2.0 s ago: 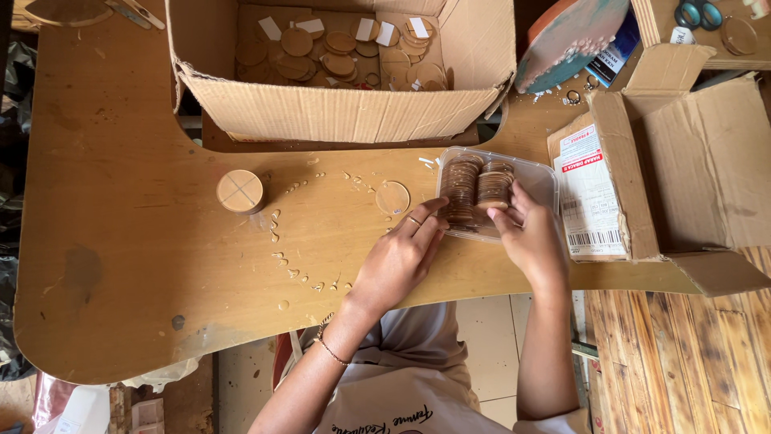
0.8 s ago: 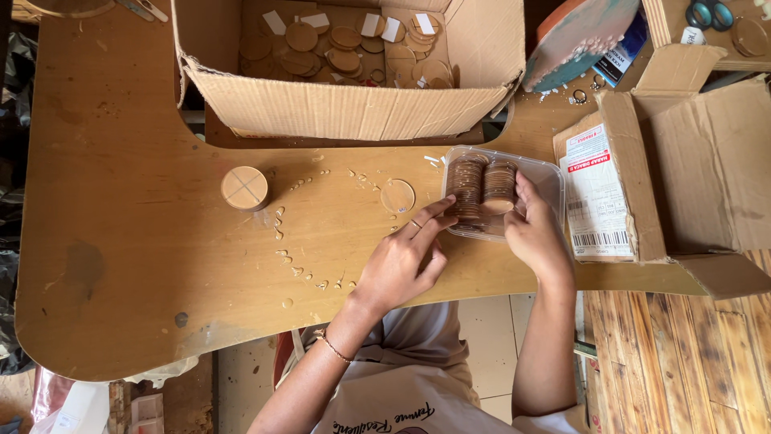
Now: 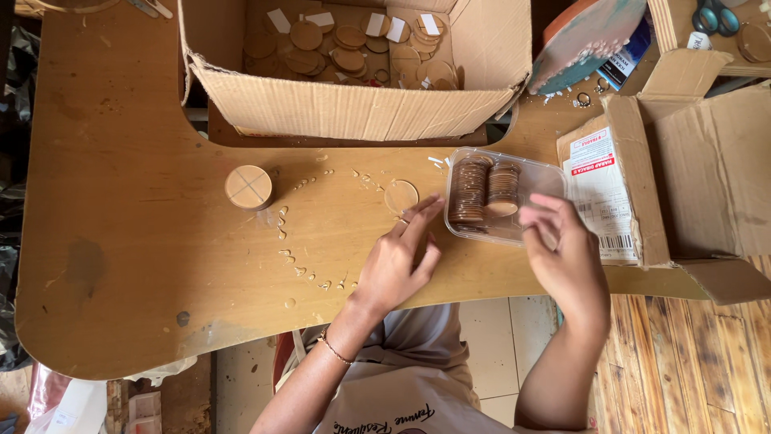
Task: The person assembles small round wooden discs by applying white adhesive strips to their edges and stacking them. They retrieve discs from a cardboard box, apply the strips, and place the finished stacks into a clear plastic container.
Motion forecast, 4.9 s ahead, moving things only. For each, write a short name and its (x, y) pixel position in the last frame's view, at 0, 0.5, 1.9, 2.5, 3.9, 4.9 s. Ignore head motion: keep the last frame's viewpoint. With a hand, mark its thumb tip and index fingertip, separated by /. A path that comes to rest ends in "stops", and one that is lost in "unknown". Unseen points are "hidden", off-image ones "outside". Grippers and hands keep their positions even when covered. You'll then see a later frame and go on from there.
plain round wooden disc: (401, 195) (401, 195) (466, 227) (510, 224) (518, 203) (518, 203)
left hand: (427, 241)/(446, 204) (432, 241)/(448, 207) (454, 233)/(450, 220) (465, 235)/(478, 221) (450, 231)/(451, 210) (466, 233)/(457, 214)
right hand: (531, 232)/(532, 192) (490, 239)/(495, 205) (479, 249)/(488, 223) (515, 227)/(518, 218) (521, 226)/(537, 225) (529, 237)/(525, 231)

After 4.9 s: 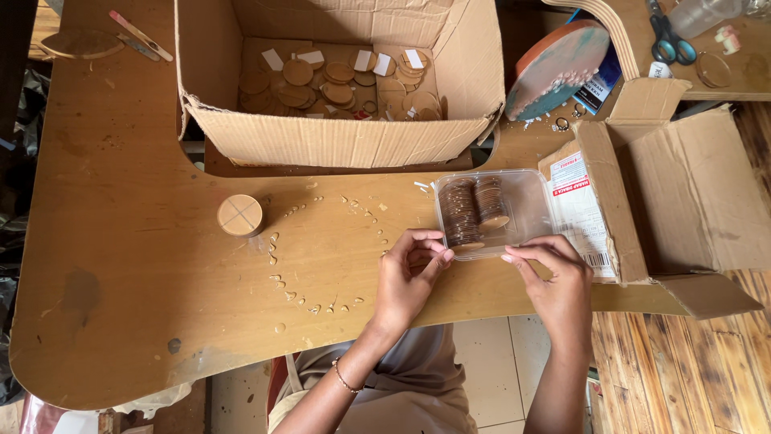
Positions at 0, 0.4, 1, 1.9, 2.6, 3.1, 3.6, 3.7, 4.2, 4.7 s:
clear plastic container of discs: (494, 215) (467, 207) stops
bunch of round wooden discs: hidden hidden hidden hidden hidden (430, 128) (397, 102) (397, 103) (393, 111) (384, 102)
left hand: (449, 254)/(440, 236) (382, 264)/(396, 257) (337, 266)/(349, 265) stops
right hand: (510, 256)/(506, 250) (502, 242)/(493, 232) (391, 36)/(387, 48) (407, 105)/(410, 87) (415, 138)/(410, 123) (406, 119)/(406, 100) (392, 90)/(394, 83) (393, 90)/(394, 87) (385, 112)/(391, 96) (381, 105)/(379, 89)

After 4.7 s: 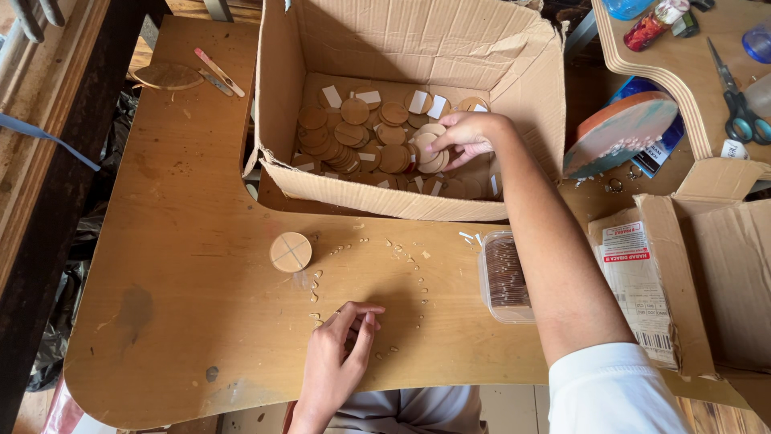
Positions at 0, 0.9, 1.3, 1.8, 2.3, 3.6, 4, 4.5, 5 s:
bunch of round wooden discs: (431, 149) (428, 138) (429, 146) (435, 128) (438, 83) (383, 308) (379, 303) (378, 302) (371, 304)
left hand: (372, 316)/(383, 316) (371, 317)/(383, 317) (371, 317)/(383, 317) (370, 317)/(382, 317) (370, 318)/(383, 317) (382, 324)/(375, 284) (376, 312)/(364, 272) (378, 329)/(367, 275) (387, 340)/(365, 274)
right hand: (429, 153)/(427, 136) (438, 137)/(439, 132) (434, 147)/(430, 134) (441, 129)/(445, 125) (449, 89)/(450, 79) (411, 289)/(408, 282) (383, 342)/(388, 284) (390, 328)/(386, 283) (389, 328)/(395, 284)

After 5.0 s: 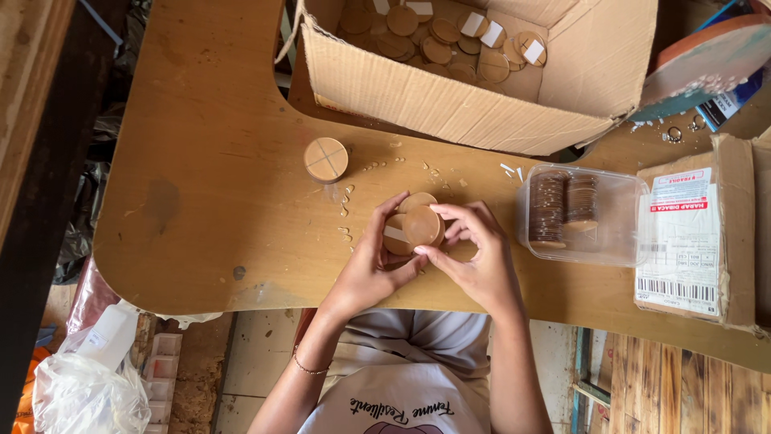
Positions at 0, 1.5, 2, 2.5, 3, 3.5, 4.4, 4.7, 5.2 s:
bunch of round wooden discs: (407, 225) (378, 230) (389, 213) (389, 215) (376, 214) stops
plain round wooden disc: (420, 225) (327, 162) stops
plain round wooden disc: hidden hidden (395, 218) (421, 200) (421, 197) (421, 194) (421, 194) hidden hidden
plain round wooden disc: hidden hidden hidden hidden hidden hidden (416, 206) (437, 198) (426, 194)
left hand: (421, 262)/(404, 195) (406, 235)/(388, 196) (386, 242)/(376, 182) (393, 233)/(369, 182) (375, 229)/(347, 182) (385, 233)/(354, 181) (371, 226)/(353, 182) stops
right hand: (423, 251)/(435, 207) (325, 190)/(333, 142) (407, 226)/(410, 192) (415, 221)/(434, 185) (423, 220)/(436, 183) (395, 262)/(390, 210) (421, 226)/(421, 227) (444, 213)/(442, 206) (437, 208)/(445, 187)

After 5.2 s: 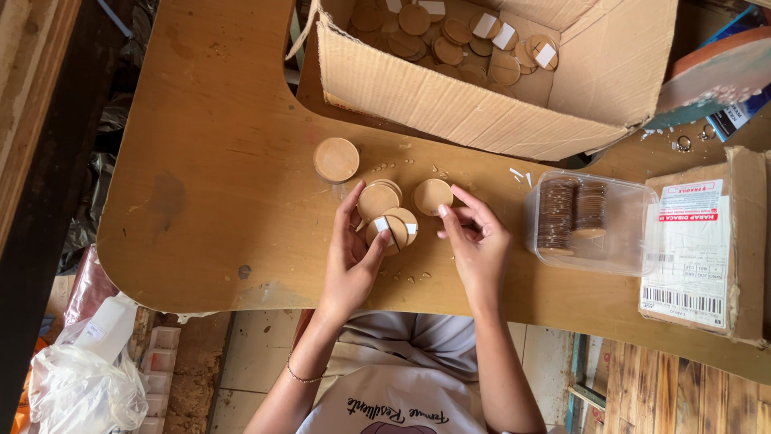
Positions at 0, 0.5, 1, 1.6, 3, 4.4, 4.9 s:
split wooden disc with white strip: (387, 234) (387, 234) (387, 234) (389, 239) (416, 238) (430, 200) (429, 201)
left hand: (381, 230)/(355, 181) (382, 231)/(356, 180) (382, 231)/(356, 180) (364, 228)/(356, 185) (396, 240)/(380, 185) (392, 235)/(371, 185) (392, 234)/(372, 184)
right hand: (444, 210)/(453, 189) (421, 228)/(445, 179) (441, 209)/(451, 184) (408, 250)/(400, 238) (423, 262)/(423, 215) (422, 223)/(434, 172) (418, 223)/(420, 173)

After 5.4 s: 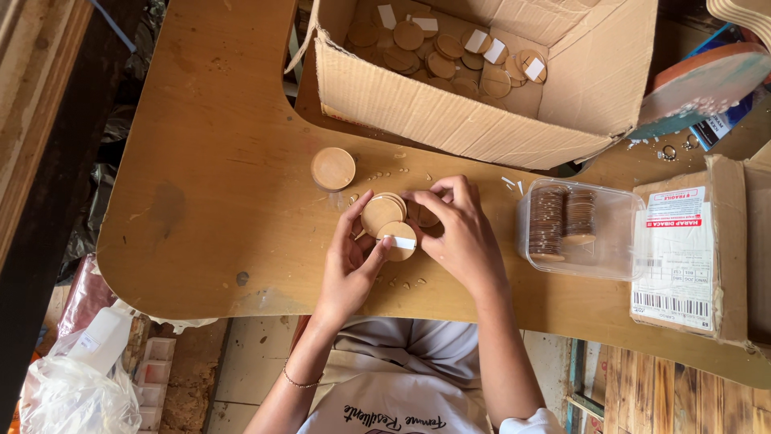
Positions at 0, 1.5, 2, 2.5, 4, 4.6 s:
split wooden disc with white strip: (396, 240) (411, 249) (436, 212) (425, 207) stops
round wooden disc with white strip: hidden (379, 221) (372, 216) (373, 216) (418, 227) (422, 217)
left hand: (387, 240)/(367, 191) (397, 244)/(366, 191) (373, 232)/(361, 192) (372, 232)/(363, 190) (378, 229)/(383, 208) (382, 235)/(387, 213)
right hand: (410, 229)/(411, 200) (423, 238)/(421, 216) (427, 232)/(441, 191) (418, 231)/(424, 186) (424, 240)/(427, 252) (436, 228)/(442, 211)

